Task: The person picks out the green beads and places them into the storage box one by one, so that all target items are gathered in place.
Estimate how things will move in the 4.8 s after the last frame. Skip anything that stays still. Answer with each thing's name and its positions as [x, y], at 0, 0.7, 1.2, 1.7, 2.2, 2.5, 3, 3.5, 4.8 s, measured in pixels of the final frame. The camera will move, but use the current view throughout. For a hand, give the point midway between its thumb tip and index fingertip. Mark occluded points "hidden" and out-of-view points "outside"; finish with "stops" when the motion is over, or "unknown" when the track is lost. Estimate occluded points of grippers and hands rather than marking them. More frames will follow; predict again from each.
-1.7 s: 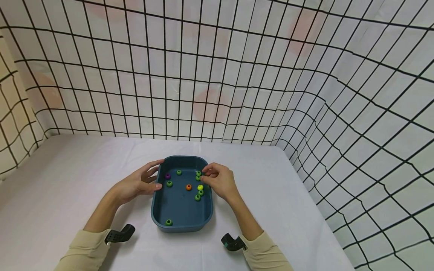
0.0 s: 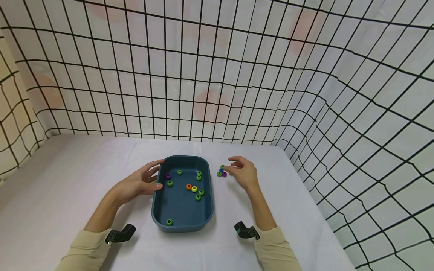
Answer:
green bead: hidden [231, 173] [231, 173] [231, 173] [231, 177] [231, 179] [231, 178] [227, 172] [203, 174]
right hand: [230, 163] [235, 169] [234, 172] [233, 174] [234, 177] [234, 178] [233, 179] [230, 172] [205, 175]

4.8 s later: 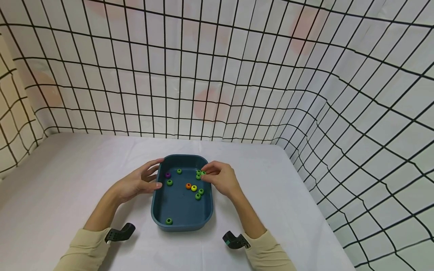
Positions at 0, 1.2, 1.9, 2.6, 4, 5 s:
right hand: [205, 174] [205, 176] [205, 177] [204, 177] [213, 168] [228, 171]

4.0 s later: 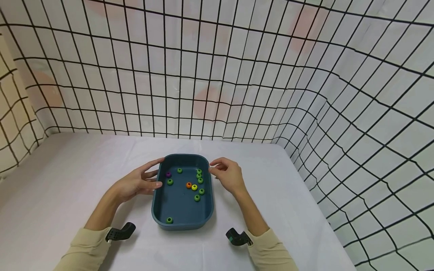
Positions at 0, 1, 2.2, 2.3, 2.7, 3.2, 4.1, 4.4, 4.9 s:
purple bead: hidden [224, 172] [224, 171] [224, 171] [224, 170] [222, 165] [202, 166] [200, 171] [199, 171]
right hand: [213, 167] [228, 171] [227, 172] [227, 172] [227, 172] [224, 166] [204, 167] [201, 172] [202, 173]

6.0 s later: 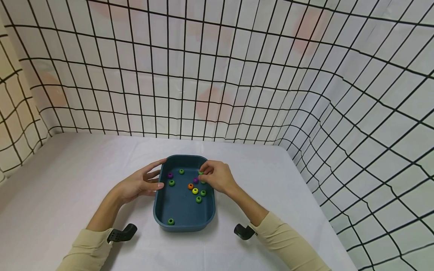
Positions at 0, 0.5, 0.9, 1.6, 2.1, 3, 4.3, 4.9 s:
green bead: [221, 174] [221, 174] [221, 174] [221, 174] [221, 173] [222, 176] [213, 165] [205, 173]
right hand: [203, 175] [207, 168] [217, 163] [223, 170] [223, 174] [225, 177] [214, 165] [206, 173]

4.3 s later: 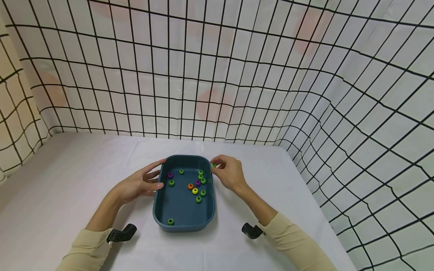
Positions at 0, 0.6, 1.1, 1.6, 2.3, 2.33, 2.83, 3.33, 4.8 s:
green bead: [213, 165] [205, 173] [204, 175] [204, 176] [200, 188] stops
right hand: [214, 165] [206, 173] [206, 176] [206, 177] [206, 176] [206, 175] [214, 164] [225, 162] [228, 175]

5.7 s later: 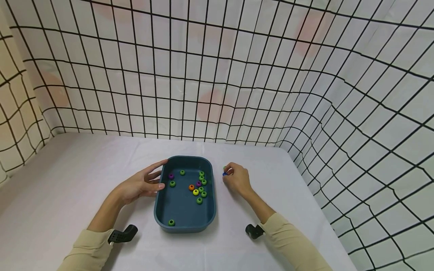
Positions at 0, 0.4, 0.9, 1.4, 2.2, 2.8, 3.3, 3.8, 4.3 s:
blue bead: [224, 174] [222, 169] [218, 165] [213, 165] [205, 170] [204, 173] [206, 175] [205, 175] [203, 185]
right hand: [228, 174] [225, 169] [221, 165] [215, 165] [206, 172] stops

